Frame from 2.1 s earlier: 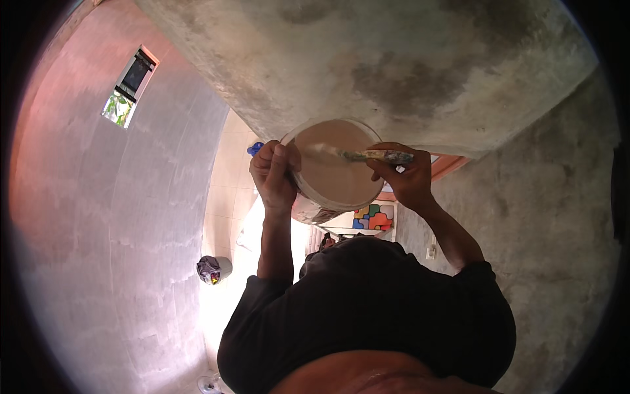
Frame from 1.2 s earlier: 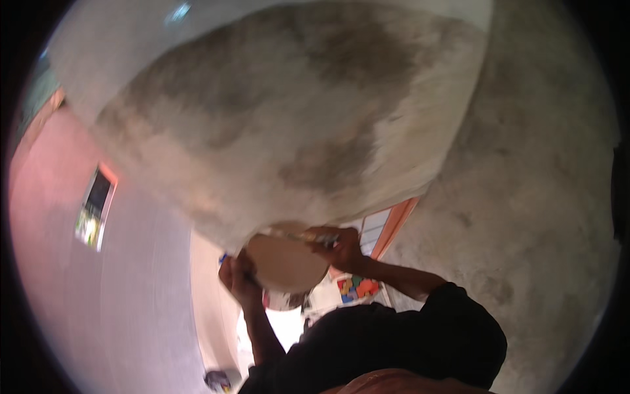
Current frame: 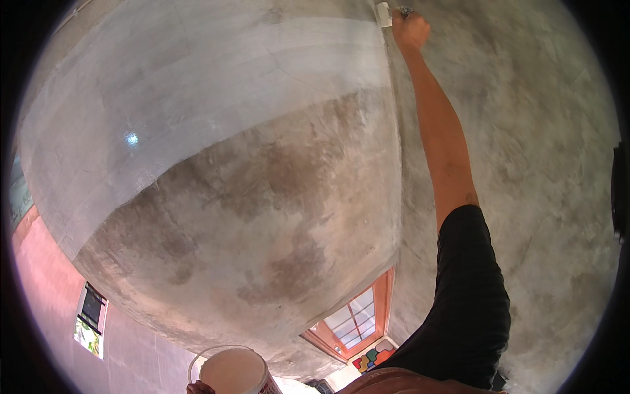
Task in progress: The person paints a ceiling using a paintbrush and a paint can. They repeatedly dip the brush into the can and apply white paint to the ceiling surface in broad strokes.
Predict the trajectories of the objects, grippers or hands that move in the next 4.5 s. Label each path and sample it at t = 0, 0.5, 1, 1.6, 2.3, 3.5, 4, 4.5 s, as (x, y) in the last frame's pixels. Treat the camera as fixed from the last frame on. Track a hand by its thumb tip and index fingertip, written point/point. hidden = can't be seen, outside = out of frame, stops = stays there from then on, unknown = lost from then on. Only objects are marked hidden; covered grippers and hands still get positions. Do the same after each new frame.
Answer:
paint-stained paintbrush: (394, 14) (381, 5) (372, 8) (371, 7) (308, 8) (251, 11) (330, 8) (381, 16)
left hand: (192, 386)/outside (192, 389)/outside (193, 387)/outside outside/(199, 390) (201, 387)/(199, 381) (199, 379)/(201, 375) (198, 373)/(202, 371) (202, 378)/(206, 377)
right hand: (393, 10)/(404, 18) (389, 5)/(402, 9) (374, 3)/(385, 6) (370, 1)/(380, 4) outside (256, 18)/(261, 19) outside (386, 9)/(393, 16)

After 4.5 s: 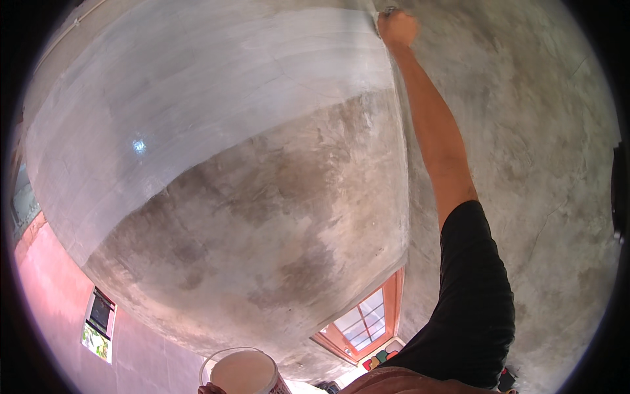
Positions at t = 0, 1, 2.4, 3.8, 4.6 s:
white plastic paint bucket: (246, 374) (251, 372) (273, 370) stops
paint-stained paintbrush: (382, 19) (235, 262) (278, 369) (292, 359) (284, 349)
left hand: (213, 381)/(216, 380) (203, 369)/(212, 381) (227, 363)/(241, 375) stops
right hand: (386, 12)/(394, 18) (239, 256)/(241, 255) (286, 370)/(283, 366) (303, 362)/(289, 353) (298, 356)/(291, 346)

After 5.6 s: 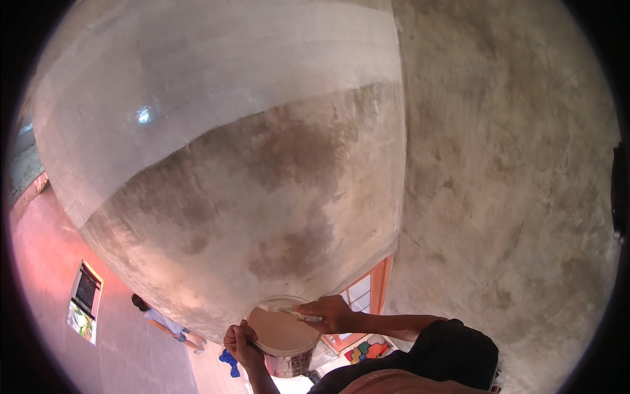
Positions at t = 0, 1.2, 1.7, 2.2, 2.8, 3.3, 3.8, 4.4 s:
white plastic paint bucket: (283, 335) (278, 328) (266, 334) (259, 337) (259, 337) (254, 338) (255, 340) (264, 330)
paint-stained paintbrush: (293, 313) (306, 318) (372, 133) (417, 8) (400, 5) (397, 8) outside (350, 4)
left hand: (235, 325)/(244, 340) (234, 326)/(247, 336) (219, 331)/(231, 344) (207, 340)/(218, 348) (224, 352)/(226, 351) (220, 353)/(220, 351) (230, 354)/(223, 350) (208, 336)/(220, 344)
right hand: (303, 321)/(299, 311) (314, 314)/(312, 311) (397, 141)/(394, 141) (424, 11)/(432, 15) outside/(411, 2) outside/(411, 1) outside outside

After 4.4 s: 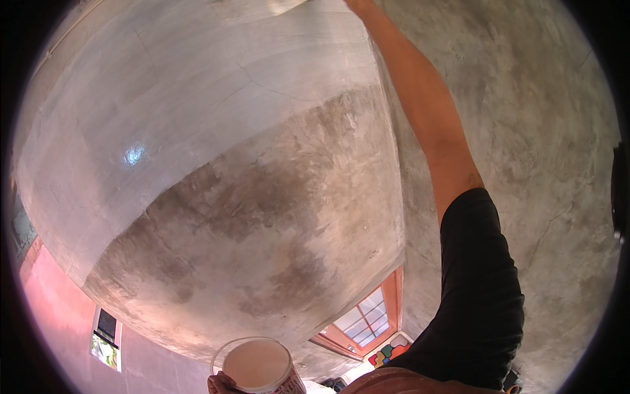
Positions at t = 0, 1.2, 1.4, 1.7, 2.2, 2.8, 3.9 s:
paint-stained paintbrush: (292, 4) outside outside outside (133, 23) (249, 263) (279, 363)
left hand: (207, 375)/(219, 381) (208, 379)/(216, 381) (209, 378)/(219, 382) (211, 380)/(221, 385) (205, 374)/(217, 382) (212, 371)/(226, 383) (233, 364)/(244, 375)
right hand: outside outside outside outside (139, 40)/(146, 41) (257, 247)/(256, 242) (284, 366)/(280, 359)

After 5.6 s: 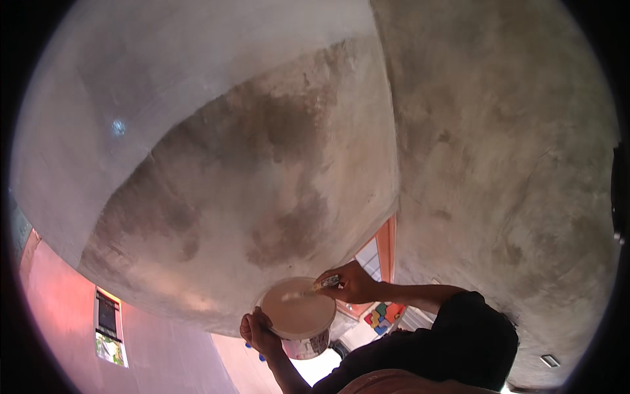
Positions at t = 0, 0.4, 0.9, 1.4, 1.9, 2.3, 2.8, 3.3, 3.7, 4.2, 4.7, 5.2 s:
white plastic paint bucket: (298, 315) (298, 317) (299, 319) (299, 321) (297, 317) (296, 320) (300, 318) (305, 312) (311, 305) (315, 295) (302, 310) (286, 320)
paint-stained paintbrush: (311, 290) (301, 294) (313, 296) (301, 293) (322, 296) (304, 298) (319, 294) (308, 282) (324, 274) (324, 264) (359, 87) outside
left hand: (247, 315)/(259, 328) (249, 314)/(260, 326) (249, 316)/(259, 329) (248, 318)/(259, 332) (250, 321)/(265, 329) (249, 324)/(264, 332) (252, 322)/(265, 333) (253, 310)/(264, 322) (257, 305)/(268, 320) (262, 301)/(278, 312) (248, 315)/(264, 326) (232, 335)/(246, 344)
right hand: (320, 296)/(316, 288) (313, 298)/(309, 290) (324, 297)/(322, 291) (314, 300)/(310, 291) (334, 294)/(330, 288) (318, 298)/(313, 290) (329, 297)/(325, 288) (321, 286)/(318, 278) (339, 280)/(334, 267) (340, 270)/(335, 260) (384, 82)/(379, 84) outside

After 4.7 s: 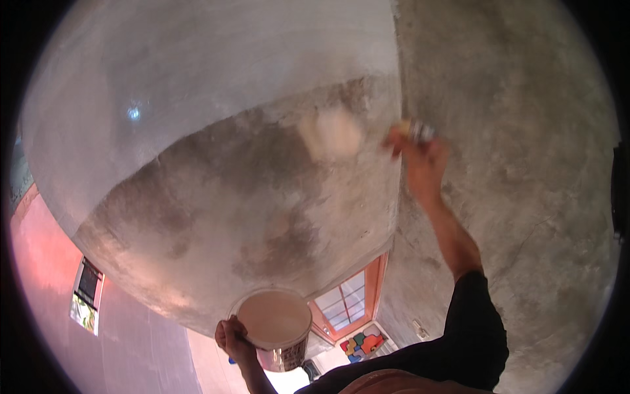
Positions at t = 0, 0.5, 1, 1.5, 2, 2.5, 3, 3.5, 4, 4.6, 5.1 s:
white plastic paint bucket: (274, 328) (257, 333) (251, 334) (249, 330) (245, 337) (250, 337) (242, 339) (245, 342) (246, 334) (244, 342) (247, 338)
paint-stained paintbrush: (369, 134) outside outside outside outside outside outside outside hidden hidden outside
left hand: (222, 320)/(235, 334) (203, 334)/(215, 344) (212, 344)/(219, 346) (209, 343)/(218, 344) (197, 347)/(208, 353) (202, 347)/(213, 350) (209, 355)/(207, 351) (212, 355)/(211, 352) (211, 348)/(212, 348) (214, 354)/(215, 357) (213, 349)/(212, 349)
right hand: (395, 133)/(390, 134) outside outside outside outside outside outside outside outside outside outside

